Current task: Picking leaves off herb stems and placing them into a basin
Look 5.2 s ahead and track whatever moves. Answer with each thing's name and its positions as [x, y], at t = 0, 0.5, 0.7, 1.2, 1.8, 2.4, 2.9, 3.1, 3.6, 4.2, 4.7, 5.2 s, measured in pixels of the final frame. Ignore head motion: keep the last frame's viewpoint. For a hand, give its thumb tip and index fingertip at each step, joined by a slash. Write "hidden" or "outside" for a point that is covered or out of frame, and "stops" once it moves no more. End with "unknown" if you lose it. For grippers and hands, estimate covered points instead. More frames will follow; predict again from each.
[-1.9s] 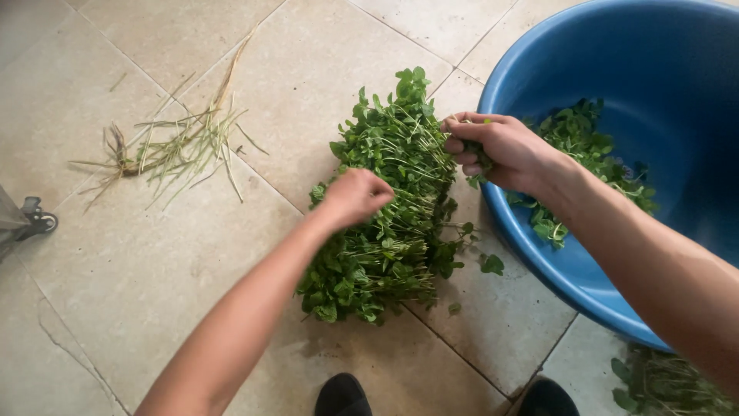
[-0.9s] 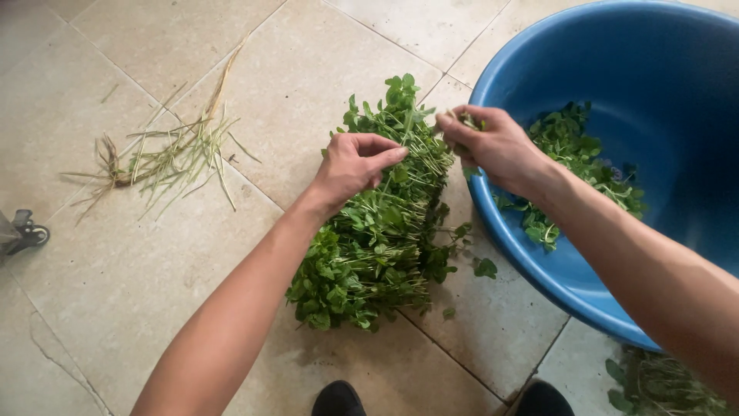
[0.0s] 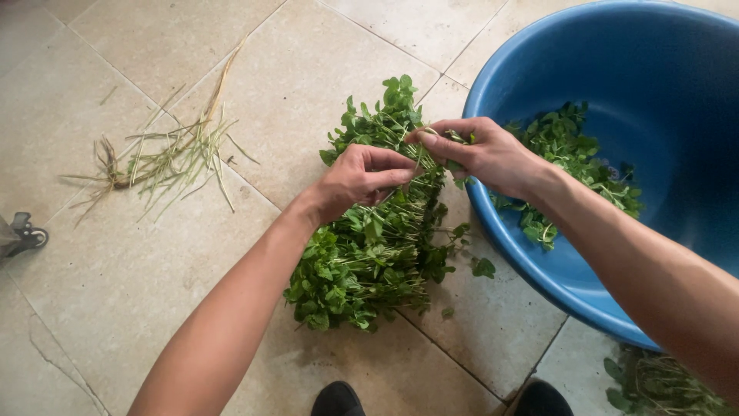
handful of picked herb leaves: [456, 148] [471, 139] [447, 150] [439, 152] [444, 146] [447, 140] [441, 144] [455, 157] [470, 149] [473, 153] [467, 159] [462, 157]
thin-stemmed herb sprig: [417, 162] [382, 163] [402, 150] [407, 154] [399, 146] [389, 127] [395, 125] [322, 87] hidden hidden hidden hidden
thin-stemmed herb sprig: hidden hidden hidden hidden hidden hidden hidden hidden hidden [393, 220] [377, 145] [383, 157]
left hand: [407, 175]/[416, 167] [382, 152]/[381, 150] [395, 145]/[389, 145] [400, 138]/[394, 138] [398, 129]/[385, 129] [393, 118]/[381, 119] [389, 110]/[381, 112] [320, 85]/[315, 82] [376, 209]/[381, 208] [380, 215]/[383, 219] [376, 136]/[376, 140] [359, 112]/[356, 121]
right hand: [425, 135]/[419, 150] [451, 122]/[443, 140] [421, 150]/[416, 166] [413, 159]/[405, 163] [406, 150]/[404, 154] [426, 140]/[418, 144] [416, 146]/[413, 155] [437, 134]/[429, 144] [461, 107]/[456, 120] [458, 111]/[449, 123] [438, 135]/[432, 146] [432, 136]/[430, 149]

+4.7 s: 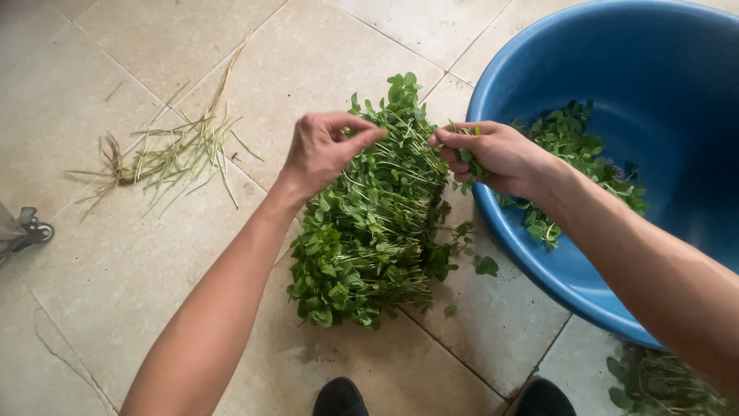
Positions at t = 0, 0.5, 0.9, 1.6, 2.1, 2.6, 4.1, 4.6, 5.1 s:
handful of picked herb leaves: [469, 156] [464, 153] [449, 153] [423, 149] [418, 164] [433, 140] [434, 136] [494, 110] hidden
thin-stemmed herb sprig: [379, 141] [385, 153] [382, 156] [363, 111] [333, 61] [378, 112] [394, 127] hidden hidden
left hand: [378, 132]/[378, 136] [362, 108]/[359, 117] [363, 111]/[362, 121] [352, 80]/[354, 94] [332, 60]/[338, 73] [371, 94]/[373, 106] [395, 118]/[396, 129] [288, 90]/[289, 90] [321, 152]/[327, 151]
right hand: [440, 132]/[433, 142] [434, 132]/[431, 146] [417, 138]/[407, 143] [392, 170]/[388, 132] [393, 176]/[383, 161] [399, 140]/[394, 148] [402, 141]/[401, 148] [465, 116]/[459, 126] [541, 120]/[547, 112]

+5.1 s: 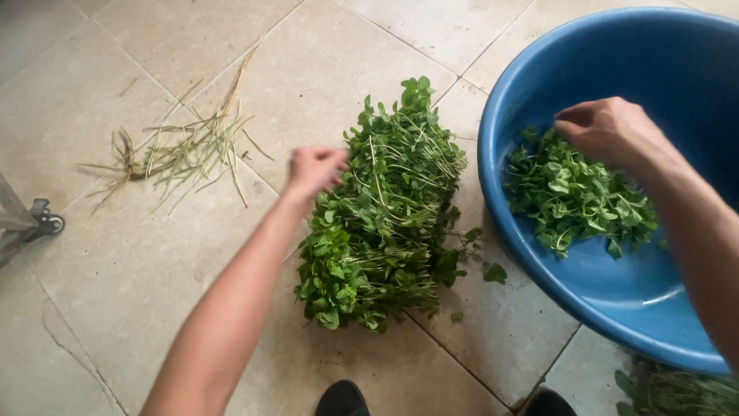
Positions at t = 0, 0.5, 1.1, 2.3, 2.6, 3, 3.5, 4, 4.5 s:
thin-stemmed herb sprig: hidden [396, 166] [430, 142] [386, 133] [385, 123] [374, 104] [396, 109] [353, 83] hidden
small handful of herb leaves: hidden hidden hidden [499, 110] [460, 167] [471, 139] [464, 138] [480, 139] [477, 140]
left hand: [336, 155]/[341, 154] [399, 140]/[391, 141] [429, 119]/[419, 119] [379, 103]/[371, 102] [372, 92]/[361, 101] [361, 83]/[351, 94] [397, 94]/[383, 105] [349, 80]/[341, 84] [388, 206]/[392, 203]
right hand: [559, 129]/[565, 121] [455, 148]/[449, 140] [436, 144]/[432, 149] [479, 106]/[458, 86] [441, 171]/[428, 165] [449, 145]/[445, 149] [443, 127]/[435, 120] [472, 111]/[465, 120] [470, 115]/[467, 126]

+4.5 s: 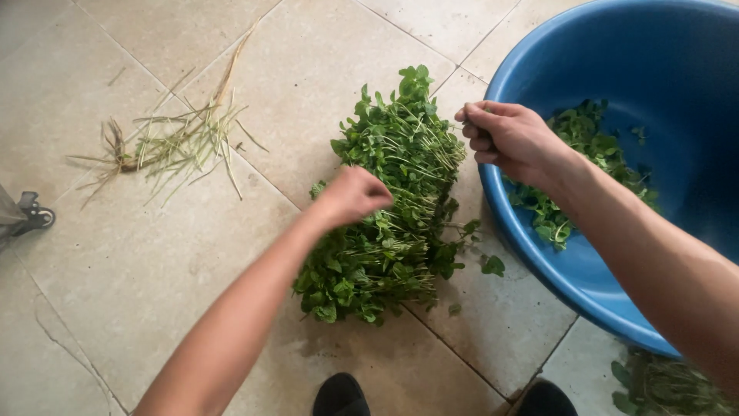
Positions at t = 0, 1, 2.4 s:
small handful of herb leaves: [476, 129] [452, 142] [450, 132]
thin-stemmed herb sprig: hidden [397, 140] [440, 163]
left hand: [385, 197]/[389, 194] [404, 108]/[397, 114] [421, 104]/[408, 102]
right hand: [469, 104]/[465, 115] [437, 119]/[425, 137] [427, 134]/[424, 135]

